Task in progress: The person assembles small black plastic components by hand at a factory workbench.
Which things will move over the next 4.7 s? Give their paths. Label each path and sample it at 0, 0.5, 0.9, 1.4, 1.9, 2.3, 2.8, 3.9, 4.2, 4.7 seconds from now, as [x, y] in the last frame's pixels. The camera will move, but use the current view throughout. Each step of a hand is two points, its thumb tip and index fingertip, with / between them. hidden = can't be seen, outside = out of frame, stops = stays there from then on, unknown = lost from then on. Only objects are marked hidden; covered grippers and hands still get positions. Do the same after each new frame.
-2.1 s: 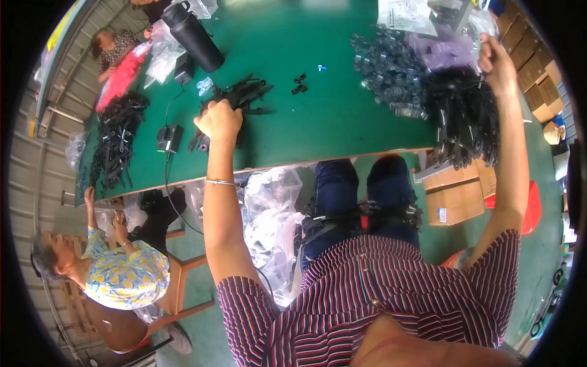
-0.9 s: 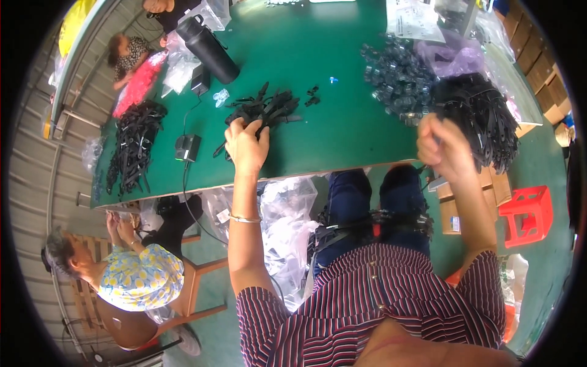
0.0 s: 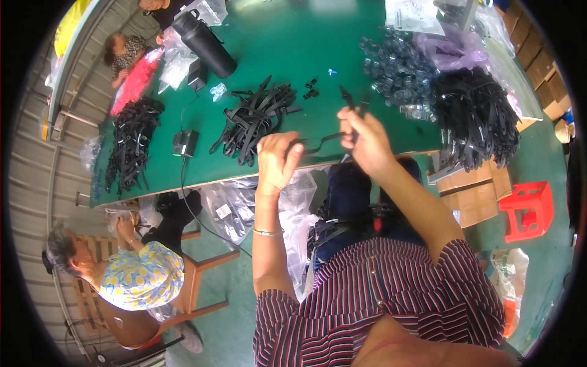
black rubber strap: [352, 124] [423, 153] [425, 161] [417, 160] [396, 180] [394, 186] [392, 187] [390, 189] [394, 188] [393, 196]
black rubber strap: [321, 143] [436, 146] [440, 157] [431, 160] [420, 181] [417, 188] [411, 192] [402, 210] [402, 208] [406, 197]
translucent grey plastic buckle: hidden hidden [396, 95] [372, 122] [384, 177] [381, 181] [379, 182] [378, 186] [382, 186] [388, 189]
left hand: [301, 146]/[297, 137] [357, 125]/[358, 118] [389, 99]/[387, 93] [362, 117]/[362, 110] [370, 168]/[385, 172] [369, 174]/[383, 178] [366, 175]/[382, 180] [365, 177]/[379, 184] [370, 180]/[383, 185] [382, 188]/[380, 188]
right hand: [353, 113]/[343, 116] [429, 141]/[417, 140] [432, 157]/[418, 157] [424, 152]/[408, 154] [401, 183]/[396, 169] [397, 193]/[394, 178] [395, 194]/[390, 179] [393, 194]/[389, 178] [393, 192]/[389, 176] [399, 191]/[401, 192]

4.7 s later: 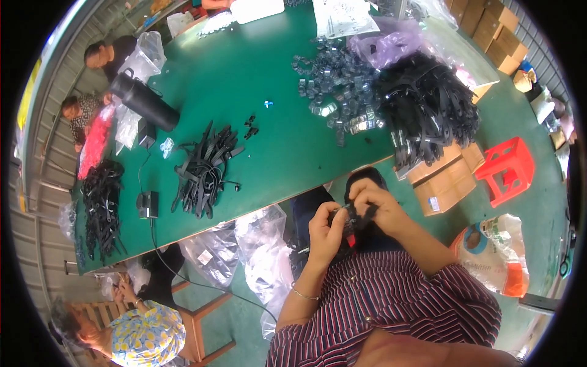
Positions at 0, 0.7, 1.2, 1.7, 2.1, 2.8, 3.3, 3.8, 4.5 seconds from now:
black rubber strap: [355, 216] [352, 222] [351, 221] [349, 223] [348, 222] [351, 241] [349, 225] [348, 220] [335, 228]
black rubber strap: [368, 215] [373, 204] [367, 214] [365, 216] [364, 222] [380, 222] [367, 229] [371, 221] [351, 220]
translucent grey plastic buckle: [348, 210] [346, 223] [345, 222] [343, 226] [343, 220] [350, 241] [345, 222] [343, 218] [330, 212]
left hand: [342, 210]/[340, 210] [339, 217]/[344, 211] [338, 220]/[339, 225] [336, 225]/[335, 227] [339, 222]/[332, 216] [348, 243]/[349, 247] [343, 224]/[351, 229] [331, 219]/[342, 218] [339, 214]/[341, 214]
right hand: [359, 210]/[362, 211] [350, 229]/[350, 214] [347, 226]/[347, 217] [347, 231]/[345, 217] [348, 220]/[342, 211] [359, 235]/[365, 243] [349, 234]/[345, 217] [350, 223]/[348, 209] [353, 223]/[348, 214]

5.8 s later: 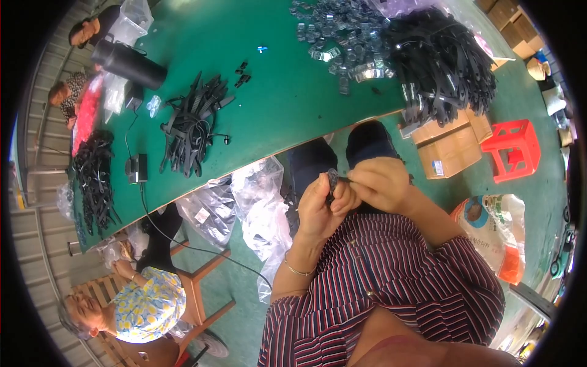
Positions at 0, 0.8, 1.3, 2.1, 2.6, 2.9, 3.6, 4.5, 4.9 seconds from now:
black rubber strap: [332, 191] [342, 190] [342, 193] [341, 191] [346, 196] [350, 204] [348, 194] [320, 199] [317, 200]
black rubber strap: [349, 181] [355, 177] [356, 179] [351, 180] [356, 190] [361, 202] [360, 182] [378, 183] [373, 185]
translucent grey plastic buckle: [331, 178] [344, 179] [344, 184] [346, 180] [351, 187] [351, 201] [351, 190] [347, 190] [345, 190]
left hand: [317, 173]/[335, 197] [345, 184]/[344, 185] [338, 184]/[341, 181] [346, 185]/[340, 174] [358, 196]/[350, 192] [348, 201]/[350, 207] [344, 191]/[351, 192] [306, 207]/[297, 192] [298, 188]/[290, 173]
right hand: [355, 185]/[354, 173] [363, 172]/[360, 176] [352, 188]/[348, 176] [353, 183]/[357, 171] [357, 186]/[366, 194] [364, 193]/[371, 206] [359, 193]/[354, 179] [419, 89]/[420, 82] [433, 56]/[431, 49]

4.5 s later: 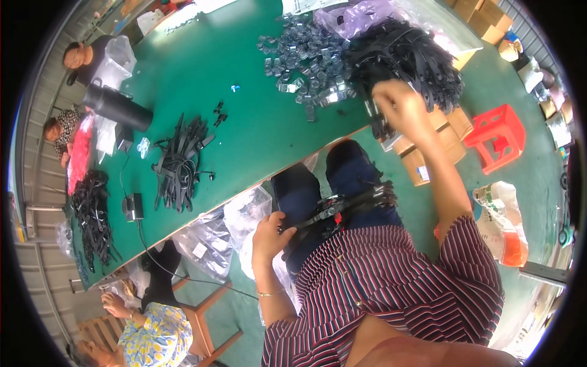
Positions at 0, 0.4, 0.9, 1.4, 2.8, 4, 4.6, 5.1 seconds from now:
black rubber strap: hidden [388, 63] [415, 56] [369, 145] [331, 142] [324, 169] [318, 199] [320, 203]
black rubber strap: hidden hidden hidden [186, 159] [243, 178] [352, 156] [335, 175] [336, 177]
translucent grey plastic buckle: hidden hidden hidden hidden hidden [317, 177] [300, 200] [306, 203]
left hand: [292, 232]/[283, 218] [281, 214]/[271, 202] [199, 176]/[192, 172] [197, 153]/[188, 157] [243, 166]/[232, 160] [316, 179]/[324, 174] [285, 196]/[304, 195] [293, 196]/[308, 202]
right hand: [379, 103]/[379, 96] [391, 67]/[389, 61] [415, 31]/[397, 23] [382, 116]/[357, 104] [334, 116]/[321, 119] [334, 169]/[329, 178] [326, 195]/[323, 206] [324, 199]/[321, 206]

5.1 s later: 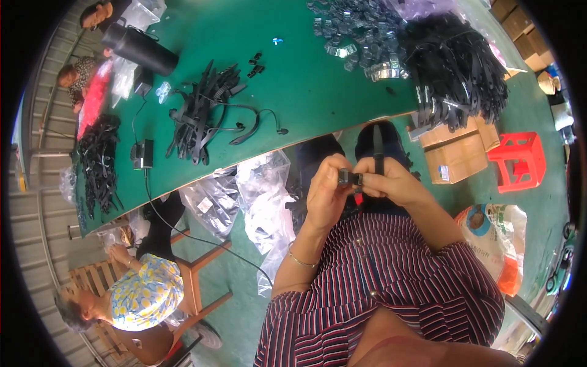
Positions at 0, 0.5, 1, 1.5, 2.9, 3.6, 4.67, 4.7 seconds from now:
black rubber strap: [356, 180] [365, 183] [356, 178] [351, 186] [366, 194] [350, 179] [314, 186] [313, 186]
black rubber strap: [379, 156] [380, 176] [385, 163] [386, 169] [386, 154] [375, 157] [348, 171] [345, 173]
translucent grey plastic buckle: [343, 176] [353, 173] [347, 185] [345, 190] [363, 195] [343, 181] [307, 167] [309, 167]
left hand: [331, 166]/[345, 176] [347, 179]/[343, 174] [341, 176]/[345, 171] [336, 187]/[337, 189] [351, 194]/[356, 202] [334, 185]/[342, 193] [319, 172]/[320, 165] [327, 171]/[324, 164]
right hand: [362, 176]/[356, 183] [366, 173]/[368, 175] [354, 188]/[354, 173] [353, 191]/[351, 179] [377, 186]/[381, 198] [348, 187]/[346, 175] [344, 174]/[340, 167] [343, 176]/[339, 168]

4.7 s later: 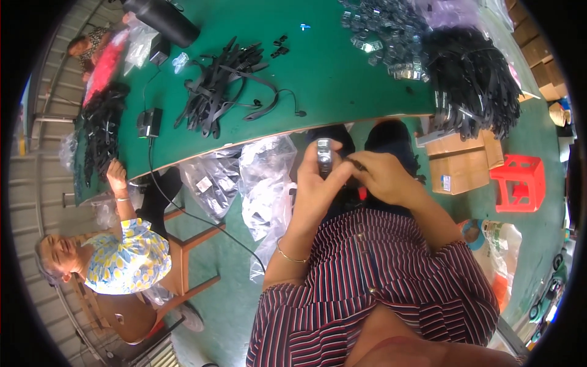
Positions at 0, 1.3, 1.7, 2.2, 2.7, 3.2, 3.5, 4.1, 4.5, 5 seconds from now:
black rubber strap: [326, 172] [336, 177] [339, 172] [346, 180] [343, 181] [341, 179] [340, 179] [351, 180] [361, 196] [358, 182]
black rubber strap: [357, 164] [348, 170] [352, 162] [354, 170] [353, 170] [351, 170] [351, 169] [359, 176] [371, 198] [373, 174]
translucent grey plastic buckle: [324, 151] [338, 167] [338, 164] [346, 176] [345, 174] [341, 174] [341, 173] [356, 175] [365, 195] [360, 174]
left hand: [341, 158]/[338, 151] [325, 167]/[337, 171] [336, 167]/[338, 168] [341, 171]/[346, 163] [335, 174]/[332, 178] [335, 172]/[333, 176] [335, 173]/[333, 176] [360, 181]/[352, 177] [362, 200]/[357, 207] [356, 176]/[360, 184]
right hand: [354, 167]/[351, 158] [347, 162]/[348, 169] [351, 165]/[350, 160] [356, 173]/[354, 166] [350, 180]/[346, 166] [350, 180]/[345, 165] [349, 180]/[343, 165] [361, 171]/[368, 176] [375, 190]/[381, 202] [362, 185]/[359, 165]

